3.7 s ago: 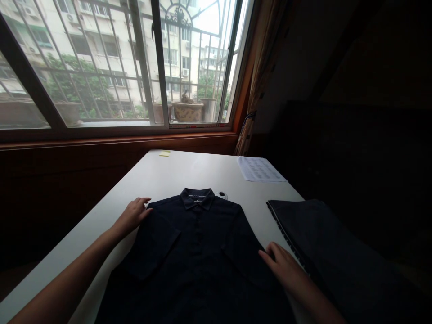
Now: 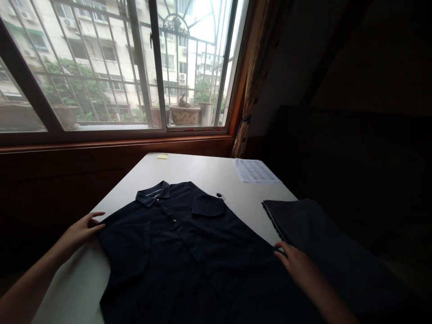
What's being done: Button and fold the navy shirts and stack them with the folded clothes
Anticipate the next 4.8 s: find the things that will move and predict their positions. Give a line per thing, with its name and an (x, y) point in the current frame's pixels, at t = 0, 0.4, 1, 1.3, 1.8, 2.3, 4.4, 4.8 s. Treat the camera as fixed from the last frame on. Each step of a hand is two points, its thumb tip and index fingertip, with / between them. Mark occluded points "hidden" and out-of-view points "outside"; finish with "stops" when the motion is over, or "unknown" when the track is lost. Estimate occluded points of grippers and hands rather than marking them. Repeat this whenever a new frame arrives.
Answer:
navy short-sleeved button shirt: (196, 259) (186, 255) (194, 252) (192, 249) (192, 246) (181, 241) (177, 255) (182, 263)
right hand: (277, 252)/(273, 250) (252, 229)/(250, 227) (249, 210)/(249, 208) (255, 213)/(255, 212) (252, 208)/(252, 209) (232, 192)/(233, 189) (269, 273)/(273, 254) (273, 280)/(271, 260)

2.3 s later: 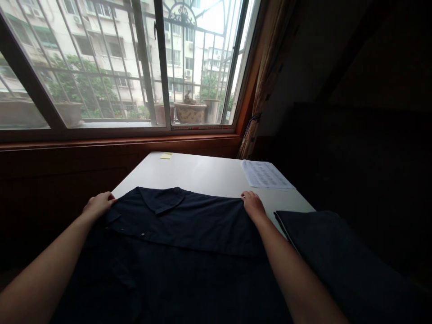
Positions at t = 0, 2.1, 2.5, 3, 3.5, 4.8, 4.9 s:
navy short-sleeved button shirt: (182, 254) (175, 297) (180, 312) (180, 312) (180, 312) (180, 304) (180, 305)
right hand: (240, 199)/(241, 195) (288, 311)/(290, 281) (295, 321)/(289, 288) (314, 310)/(308, 292) (244, 296)/(238, 296) (128, 304)/(131, 284) (129, 302)/(131, 280)

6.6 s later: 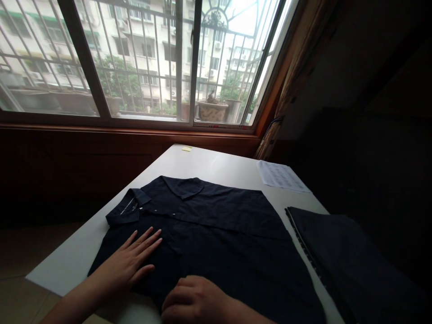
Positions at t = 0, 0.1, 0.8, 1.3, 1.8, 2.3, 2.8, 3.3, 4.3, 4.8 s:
left hand: (151, 267)/(163, 242) (156, 266)/(168, 242) (156, 253)/(172, 240) (160, 247)/(176, 245) (157, 235)/(168, 238) (155, 237)/(169, 237) (157, 248)/(173, 240) (163, 235)/(170, 227) (157, 234)/(159, 233) (157, 234)/(159, 233)
right hand: outside/(163, 319) (169, 317)/(164, 301) (184, 304)/(178, 296) (182, 277)/(185, 272) (189, 278)/(186, 277) (189, 277)/(188, 280) (187, 287)/(183, 282) (191, 294)/(183, 287) (171, 244)/(168, 239) (171, 248)/(170, 244)

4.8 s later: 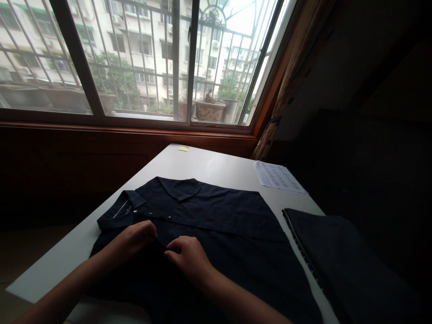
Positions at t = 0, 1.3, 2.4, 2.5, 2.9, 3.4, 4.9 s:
left hand: (152, 239)/(153, 238) (159, 233)/(165, 227) (182, 201)/(184, 198) (187, 195)/(188, 192) (198, 189)/(197, 180) (192, 187)/(191, 179) (171, 183)/(168, 175)
right hand: (166, 253)/(165, 250) (182, 302)/(171, 272) (187, 303)/(177, 273) (188, 303)/(179, 274) (188, 303)/(180, 273) (189, 301)/(181, 274) (197, 187)/(200, 184)

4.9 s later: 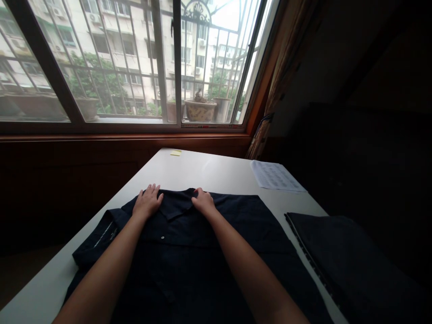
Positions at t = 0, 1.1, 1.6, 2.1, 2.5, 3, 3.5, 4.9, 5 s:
left hand: (163, 195)/(160, 186) (158, 197)/(162, 188) (150, 191)/(144, 187) (148, 190)/(142, 184) (147, 194)/(146, 187) (147, 194)/(150, 186) (169, 222)/(174, 215) (161, 199)/(162, 189) (159, 199)/(160, 188)
right hand: (192, 196)/(196, 192) (186, 189)/(189, 185) unknown

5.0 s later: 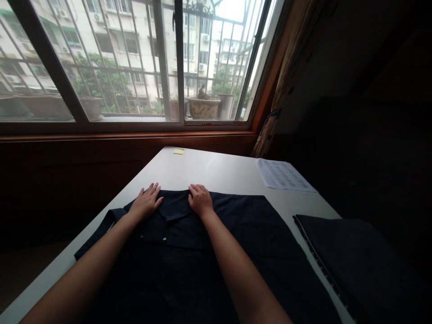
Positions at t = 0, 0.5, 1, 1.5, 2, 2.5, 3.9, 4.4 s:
left hand: (161, 199)/(162, 188) (158, 197)/(160, 191) (173, 206)/(177, 195) (164, 199)/(162, 188) (163, 198)/(161, 187) (200, 203)/(198, 190) stops
right hand: (190, 195)/(186, 189) (190, 195)/(186, 193) (185, 201)/(181, 193) (183, 199)/(185, 188) (200, 201)/(202, 190) (213, 204)/(215, 193) (260, 219)/(263, 207) (270, 218)/(270, 207)

